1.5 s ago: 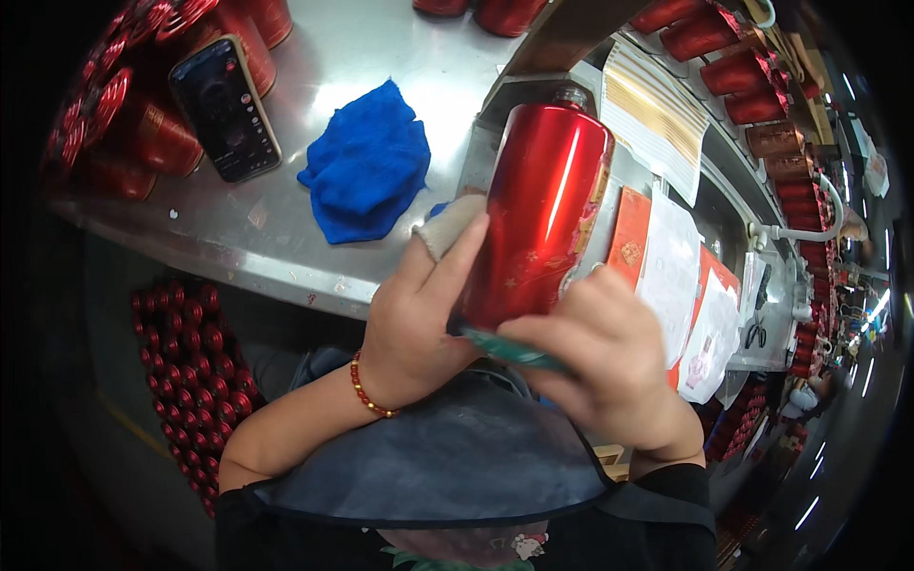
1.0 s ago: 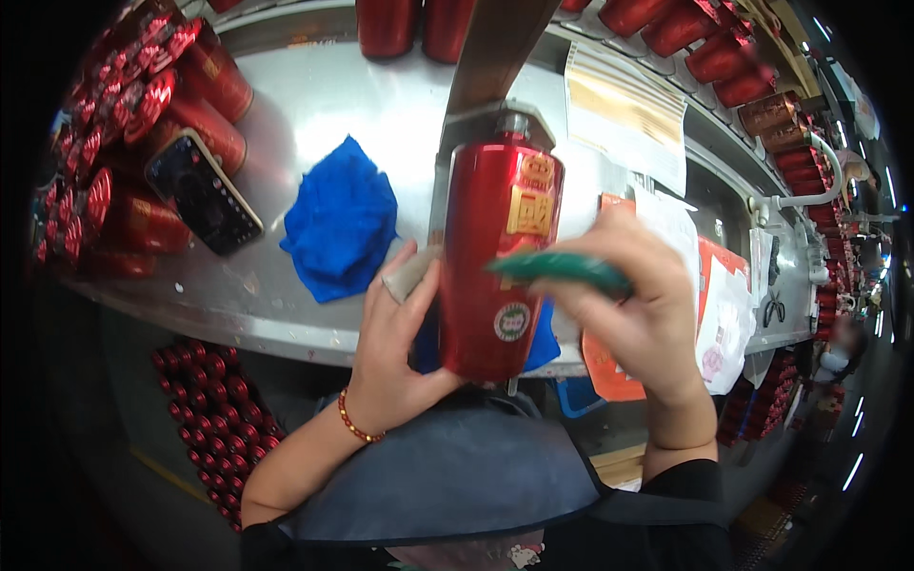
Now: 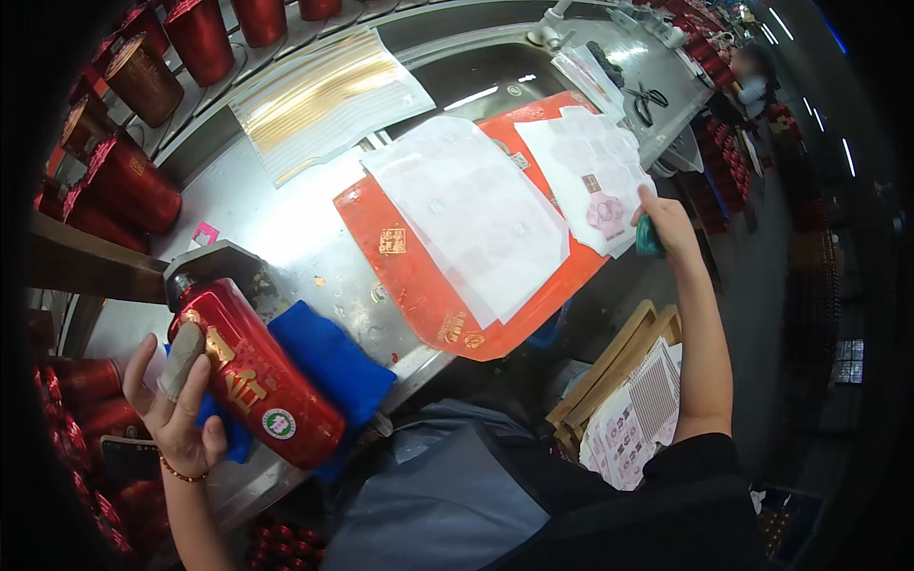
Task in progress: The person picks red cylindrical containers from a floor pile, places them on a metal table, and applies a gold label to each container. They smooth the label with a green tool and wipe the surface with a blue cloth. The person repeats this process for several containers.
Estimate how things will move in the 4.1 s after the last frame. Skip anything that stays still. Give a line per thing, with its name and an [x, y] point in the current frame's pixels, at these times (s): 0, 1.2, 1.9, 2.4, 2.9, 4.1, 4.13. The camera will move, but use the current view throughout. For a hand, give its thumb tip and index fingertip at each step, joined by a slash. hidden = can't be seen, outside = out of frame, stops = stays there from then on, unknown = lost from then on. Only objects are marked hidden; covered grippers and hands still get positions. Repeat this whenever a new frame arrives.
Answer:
red bottle with gold lettering: [257, 371] [257, 371] [257, 371] [269, 362] [267, 359] stops
green squeegee: [647, 236] [569, 119] [535, 164] [450, 417] [389, 523] [399, 420] [400, 420]
translucent decal with gold square seal: [606, 211] [549, 136] [443, 135] [354, 404] [298, 496] [279, 358] [279, 359]
left hand: [216, 412]/[197, 352] [227, 369]/[223, 305] [287, 396]/[240, 320] [358, 425]/[237, 403] [357, 417]/[209, 385] [306, 421]/[231, 350] [300, 420]/[231, 350]
right hand: [633, 190]/[630, 217] [533, 119]/[530, 111] [483, 106]/[491, 103] [409, 377]/[391, 370] [350, 481]/[314, 478] [322, 412]/[281, 300] [321, 410]/[283, 299]

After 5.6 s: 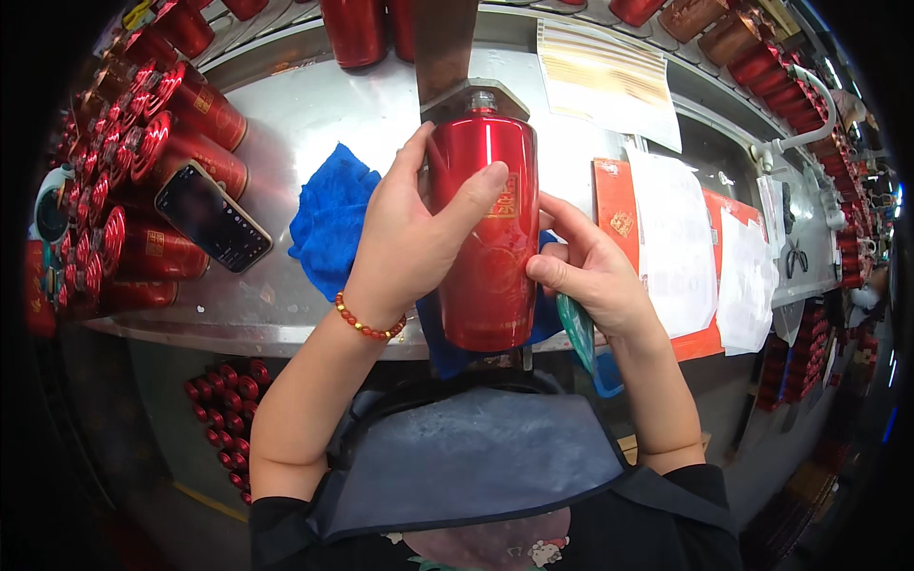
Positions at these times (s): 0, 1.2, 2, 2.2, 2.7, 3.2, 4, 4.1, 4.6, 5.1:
red bottle with gold lettering: [487, 228] [484, 226] [484, 224] [484, 227] [493, 220] [496, 215] [525, 219] [511, 220] [512, 228] [485, 222]
green squeegee: [577, 328] [607, 200] [598, 174] [593, 221] [519, 392] [547, 304] [639, 103] [544, 243] [569, 173] [485, 375]
translucent decal with gold square seal: [497, 250] [496, 247] [498, 244] [495, 241] [505, 227] [514, 216] hidden hidden hidden [498, 238]
left hand: [505, 171]/[450, 131] [503, 315]/[424, 194] [514, 319]/[426, 188] [502, 361]/[418, 193] [487, 323]/[441, 201] [497, 322]/[443, 203] [549, 310]/[465, 192] [540, 308]/[458, 194] [522, 324]/[455, 205] [487, 341]/[444, 216]
right hand: [525, 260]/[521, 193] [626, 180]/[594, 161] [590, 192]/[584, 164] [580, 237]/[580, 207] [548, 379]/[528, 368] [568, 329]/[545, 307] [616, 142]/[606, 123] [597, 207]/[591, 194] [566, 242]/[547, 228] [538, 253]/[511, 238]

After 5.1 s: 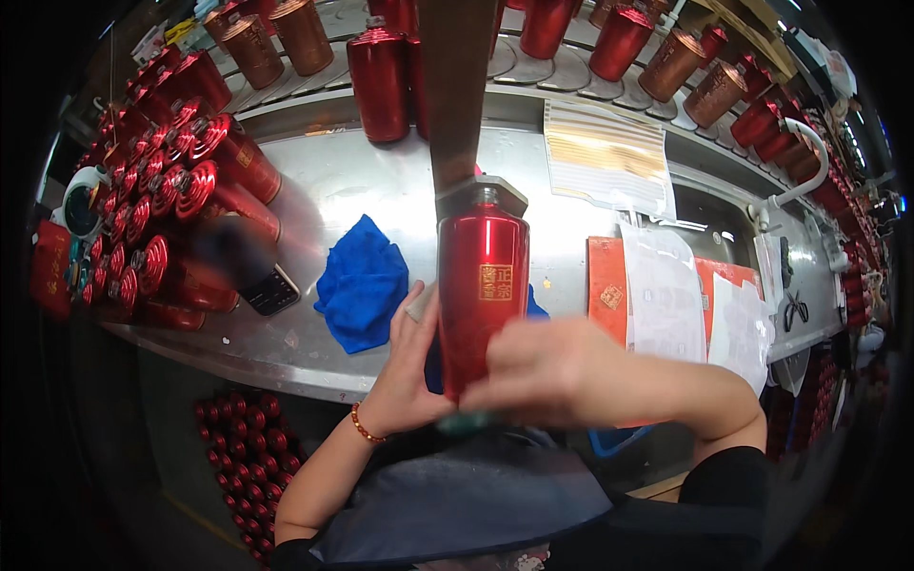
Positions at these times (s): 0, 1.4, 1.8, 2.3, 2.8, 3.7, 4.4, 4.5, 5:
red bottle with gold lettering: [483, 293] [492, 301] [488, 296] [484, 292] [492, 291] [507, 290] stops
green squeegee: [468, 421] [538, 359] [508, 324] [522, 303] [536, 268] [492, 448] [683, 207] [684, 204] [672, 200]
crumpled blue wiping cloth: [361, 284] [361, 284] [361, 284] [361, 284] [361, 284] [359, 257] [491, 346] [497, 281] [366, 256]
left hand: [481, 398]/[447, 286] [502, 405]/[434, 275] [500, 413]/[432, 279] [506, 413]/[433, 277] unknown
right hand: [521, 321]/[497, 308] [560, 363]/[554, 340] [543, 343]/[525, 315] [555, 317]/[535, 279] [560, 293]/[534, 263] [530, 424]/[507, 406] [680, 175]/[678, 202] [673, 174]/[675, 200] [660, 176]/[665, 187]

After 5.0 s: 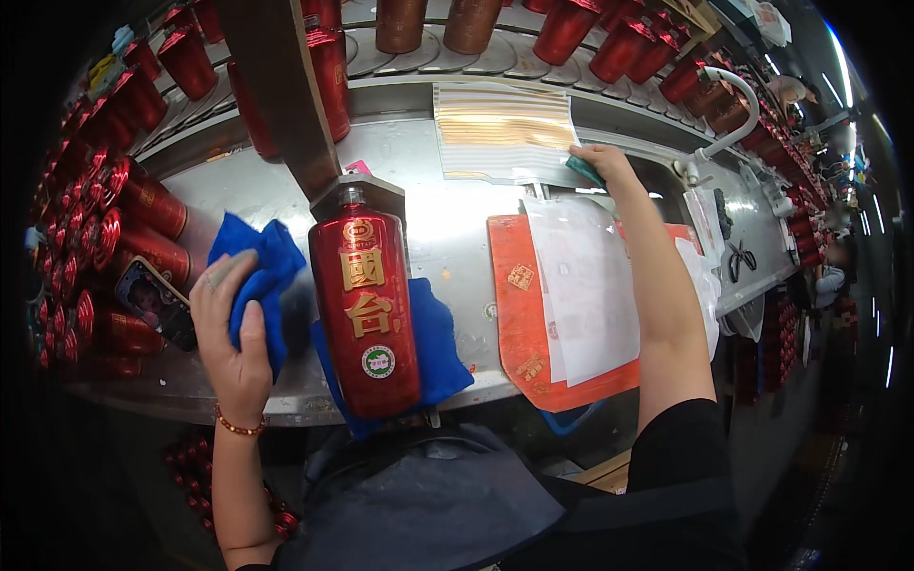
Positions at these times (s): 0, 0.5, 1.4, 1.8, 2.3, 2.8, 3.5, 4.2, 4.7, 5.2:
red bottle with gold lettering: [366, 310] [380, 302] [382, 290] stops
green squeegee: [584, 170] [594, 164] [545, 543] [615, 484] [586, 397] [472, 454] [470, 449] [508, 442] [516, 431] [514, 422]
thin gold strip: hidden [559, 141] [527, 285] [478, 446] [433, 421] [398, 399] [381, 386] [438, 377] [425, 363] [438, 364]
left hand: [253, 319]/[246, 278] [440, 416]/[389, 323] [493, 523]/[485, 419] [399, 471]/[405, 460] [396, 442]/[397, 429] [363, 405]/[365, 399] [358, 401]/[289, 329] [377, 426]/[340, 384] [400, 440]/[397, 419] [384, 431]/[350, 390]
right hand: [567, 147]/[575, 158] [596, 131]/[600, 131] [530, 488]/[516, 479] [602, 413]/[591, 411] [574, 352]/[570, 321] [424, 414]/[436, 405] [423, 392]/[439, 395] [469, 381]/[473, 382] [478, 372]/[483, 376] [479, 365]/[480, 365]

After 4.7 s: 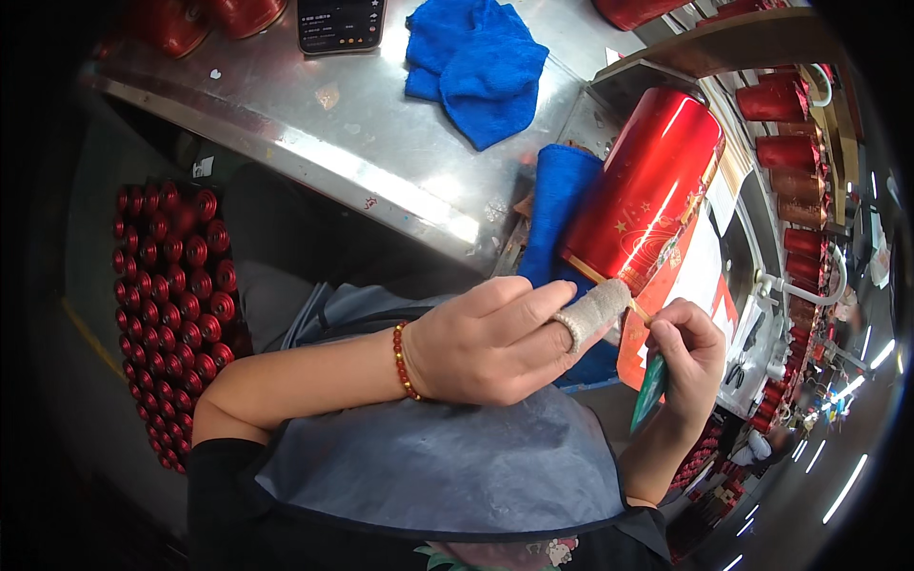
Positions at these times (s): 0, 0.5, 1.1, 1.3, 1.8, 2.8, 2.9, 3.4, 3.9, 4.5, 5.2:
red bottle with gold lettering: [646, 188] [646, 188] [646, 188] [646, 188] [637, 182] [620, 182] [621, 183] [620, 185] [617, 182] stops
green squeegee: [650, 390] [652, 381] [642, 376] [642, 377] [642, 381] [626, 372] [627, 374] [630, 377] [611, 360] [610, 361] [634, 396]
thin gold strip: [597, 277] [611, 287] [607, 299] [607, 301] [619, 303] [576, 280] [576, 281] [601, 288] [572, 284] [584, 288] [599, 292]
left hand: [560, 343]/[581, 322] [537, 321]/[570, 263] [537, 307]/[582, 301] [539, 305]/[582, 311] [551, 294]/[596, 300] [582, 276]/[625, 151] [581, 279]/[621, 152] [593, 276]/[598, 147] [546, 322]/[575, 322] [566, 303]/[612, 305] [577, 289]/[639, 189]
right hand: [652, 322]/[650, 327] [655, 317]/[655, 318] [642, 312]/[644, 315] [642, 312]/[644, 318] [639, 314]/[639, 322] [620, 301]/[623, 309] [621, 304]/[625, 312] [627, 306]/[631, 312] [609, 292]/[610, 298] [609, 291]/[612, 299] [631, 324]/[635, 330]

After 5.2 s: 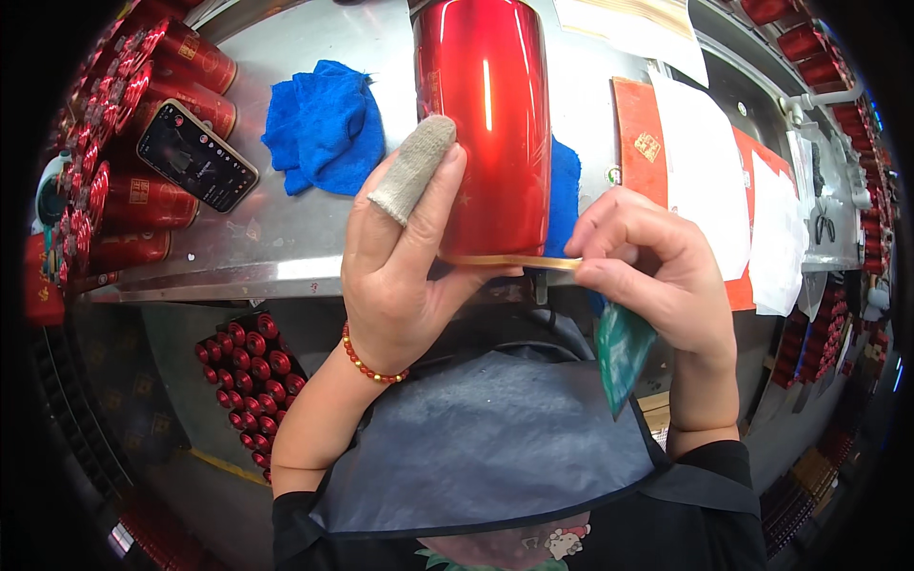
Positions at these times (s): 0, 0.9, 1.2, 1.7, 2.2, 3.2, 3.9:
green squeegee: [621, 354] [610, 331] [611, 324] [593, 324] [608, 335] [605, 331] [596, 306]
translucent decal with gold square seal: hidden hidden hidden [516, 137] [520, 124] [490, 130] hidden
thin gold strip: [517, 261] [523, 259] [556, 251] [498, 262] [541, 255] [509, 262] [504, 262]
left hand: [509, 265]/[464, 145] [484, 301]/[491, 274] [517, 283]/[530, 252] [491, 262]/[455, 189] [510, 270]/[533, 212] [501, 257]/[472, 160] [488, 262]/[407, 151]
right hand: [577, 274]/[592, 276] [563, 256]/[571, 254] [571, 250]/[575, 252] [547, 253]/[556, 255] [562, 260]/[570, 264] [553, 257]/[567, 264] [544, 239]/[546, 192]

